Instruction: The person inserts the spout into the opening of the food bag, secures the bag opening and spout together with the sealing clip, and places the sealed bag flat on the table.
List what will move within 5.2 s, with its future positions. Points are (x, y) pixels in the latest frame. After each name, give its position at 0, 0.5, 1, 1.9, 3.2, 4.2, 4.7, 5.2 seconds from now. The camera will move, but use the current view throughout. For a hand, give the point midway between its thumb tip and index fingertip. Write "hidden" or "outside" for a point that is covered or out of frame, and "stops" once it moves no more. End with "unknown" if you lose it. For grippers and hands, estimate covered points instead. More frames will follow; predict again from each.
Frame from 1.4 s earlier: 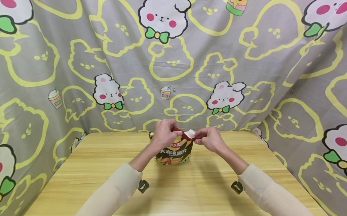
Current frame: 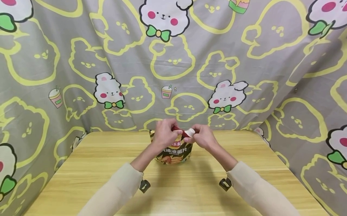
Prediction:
black and yellow chip bag: (174, 150) (173, 150) (173, 149) (173, 150) (172, 150) (179, 146) (182, 150) (183, 153)
red sealing clip with white spout: (187, 134) (187, 135) (188, 135) (189, 135) (188, 135) (193, 127) (194, 132) (194, 137)
left hand: (181, 132) (181, 133) (178, 133) (164, 136) (156, 156) (162, 152) (166, 156) (167, 155)
right hand: (187, 138) (187, 139) (190, 138) (201, 142) (189, 155) (196, 152) (199, 153) (199, 153)

